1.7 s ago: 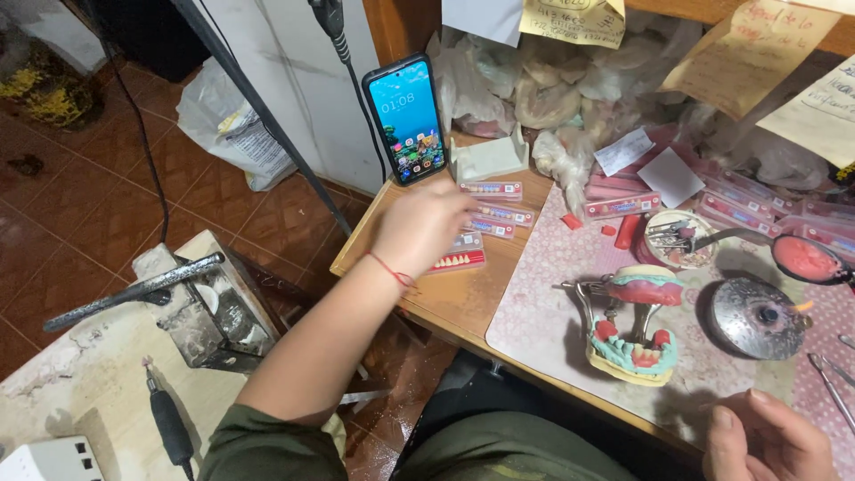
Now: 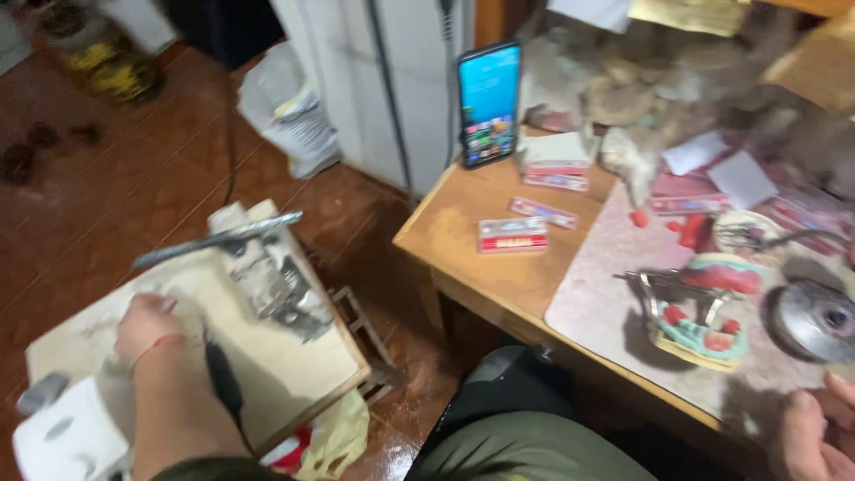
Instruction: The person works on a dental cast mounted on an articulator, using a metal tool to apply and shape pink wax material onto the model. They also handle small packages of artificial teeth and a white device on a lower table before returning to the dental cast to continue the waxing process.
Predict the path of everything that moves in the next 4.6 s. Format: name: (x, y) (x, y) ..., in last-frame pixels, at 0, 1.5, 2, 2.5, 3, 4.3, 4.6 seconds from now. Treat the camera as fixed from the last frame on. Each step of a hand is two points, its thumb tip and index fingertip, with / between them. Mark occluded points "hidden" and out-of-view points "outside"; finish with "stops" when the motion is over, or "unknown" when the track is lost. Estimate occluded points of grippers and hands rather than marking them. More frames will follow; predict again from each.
pink tooth package: (168, 306) (154, 323) stops
pink tooth package: (554, 168) (561, 170) (546, 189) (530, 190) stops
pink tooth package: (556, 182) (556, 182) (555, 206) (536, 206) stops
red card of artificial teeth: (513, 242) (513, 242) (513, 242) (549, 243) (560, 239) (559, 240) (570, 240)
left hand: (164, 317)/(165, 303) (539, 199)/(557, 189) (539, 208)/(554, 205) (536, 255)/(544, 234) (549, 255)/(551, 237) (524, 246)/(531, 247) (541, 241)/(543, 242)
right hand: (796, 403)/(828, 378) (525, 342)/(543, 278) (521, 340)/(546, 271) (525, 334)/(556, 268) (607, 421)/(599, 400) (724, 422)/(722, 403) (738, 431)/(731, 412)

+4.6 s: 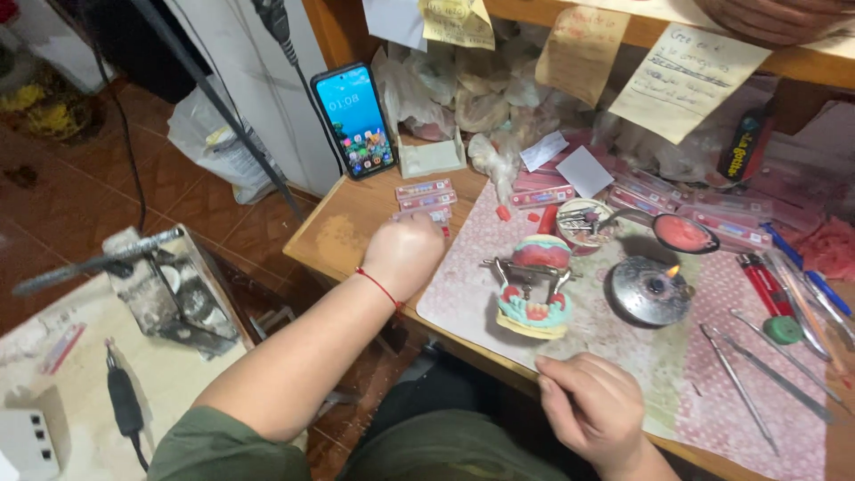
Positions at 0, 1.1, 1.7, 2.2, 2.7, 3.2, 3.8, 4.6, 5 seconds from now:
red card of artificial teeth: (442, 231) (255, 369) hidden hidden hidden hidden hidden hidden hidden
black rotary handpiece: (123, 397) (123, 397) (123, 397) (146, 380) (202, 424) outside (192, 480) (204, 466) (208, 465)
left hand: (414, 235)/(417, 235) outside outside (63, 465)/(72, 459) outside outside outside outside outside
right hand: (543, 379)/(539, 363) (263, 479)/outside outside (90, 418)/(103, 391) (121, 465)/(105, 441) outside outside outside outside

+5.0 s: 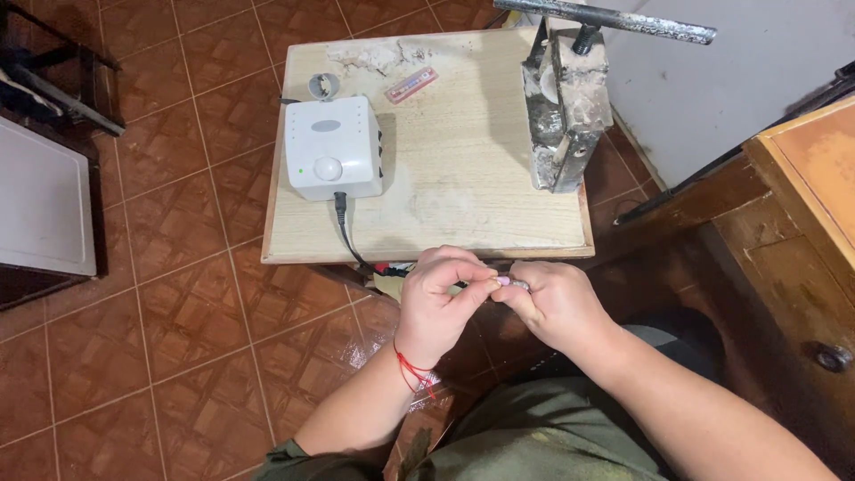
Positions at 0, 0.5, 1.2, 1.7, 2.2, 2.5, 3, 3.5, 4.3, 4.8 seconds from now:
small artificial tooth: (496, 281) (498, 284) (502, 290) (501, 289) (503, 288) (505, 290) (507, 296) stops
left hand: (494, 279)/(486, 278) (501, 283)/(494, 281) (504, 290)/(498, 290) (504, 290)/(501, 290) (504, 288)/(500, 286) (506, 289)/(502, 288) (510, 297)/(505, 296) stops
right hand: (493, 288)/(518, 295) (498, 290)/(521, 292) (498, 301)/(526, 293) (497, 298)/(521, 304) (500, 292)/(523, 304) (499, 294)/(527, 299) (495, 306)/(529, 302) stops

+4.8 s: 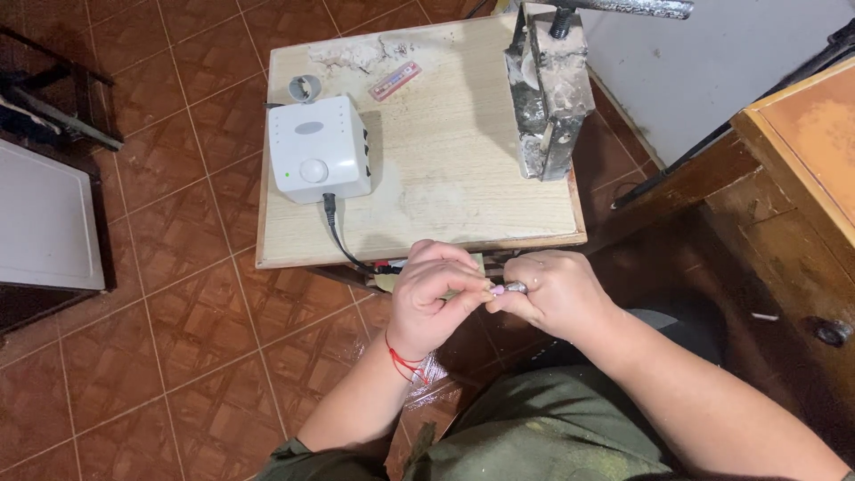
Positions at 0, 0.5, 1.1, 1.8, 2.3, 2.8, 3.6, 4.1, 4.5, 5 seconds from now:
black rotary handpiece: (516, 287) (516, 286) (514, 288) (543, 265) (536, 266) (539, 266) (532, 255) (560, 236) (597, 221) (445, 186)
left hand: (491, 291)/(487, 288) (490, 290)/(484, 287) (491, 289)/(487, 287) (487, 278)/(489, 272) (494, 279)/(495, 278) (499, 290)/(498, 288) (394, 183)/(391, 184) (377, 190)/(378, 188) (559, 340)/(563, 336) (449, 234)/(449, 236)
right hand: (486, 300)/(516, 291) (486, 300)/(517, 287) (484, 300)/(510, 296) (495, 280)/(491, 282) (505, 281)/(502, 279) (508, 291)/(507, 295) (510, 262)/(534, 260) (516, 257)/(518, 246) (527, 213)/(539, 205) (630, 271)/(590, 210)

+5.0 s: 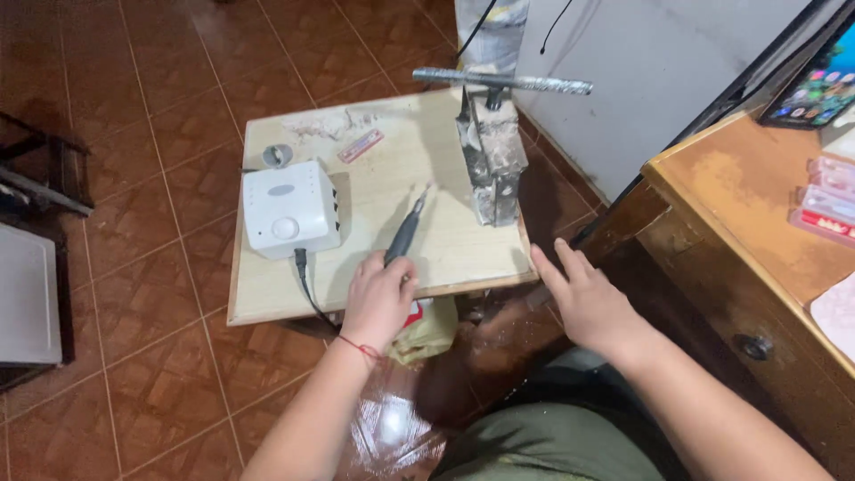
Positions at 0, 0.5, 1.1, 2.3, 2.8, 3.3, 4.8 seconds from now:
black rotary handpiece: (402, 238) (434, 222) (839, 274) hidden hidden hidden hidden
left hand: (412, 281)/(412, 282) (430, 262)/(421, 250) outside outside outside outside outside
right hand: (577, 304)/(536, 252) (773, 404)/(763, 380) outside outside outside outside outside

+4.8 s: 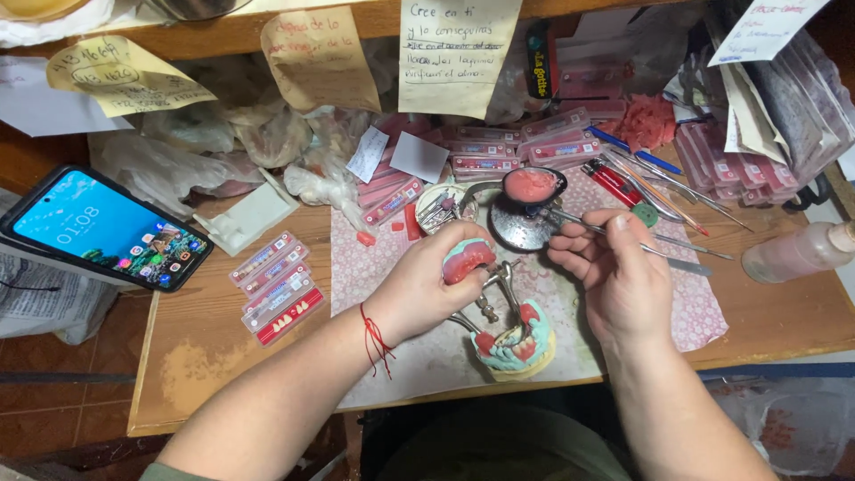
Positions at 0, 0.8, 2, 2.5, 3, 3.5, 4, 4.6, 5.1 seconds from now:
dental cast on articulator: (497, 305) (509, 317) (510, 318) (511, 323) (511, 325) (510, 325) (507, 325) (509, 318) (509, 317)
left hand: (483, 274)/(490, 236) (496, 291)/(500, 246) (497, 296)/(502, 249) (497, 316)/(507, 260) (505, 315)/(514, 260) (501, 317)/(513, 258) (494, 313)/(505, 262) (491, 305)/(499, 255) (492, 308)/(500, 255)

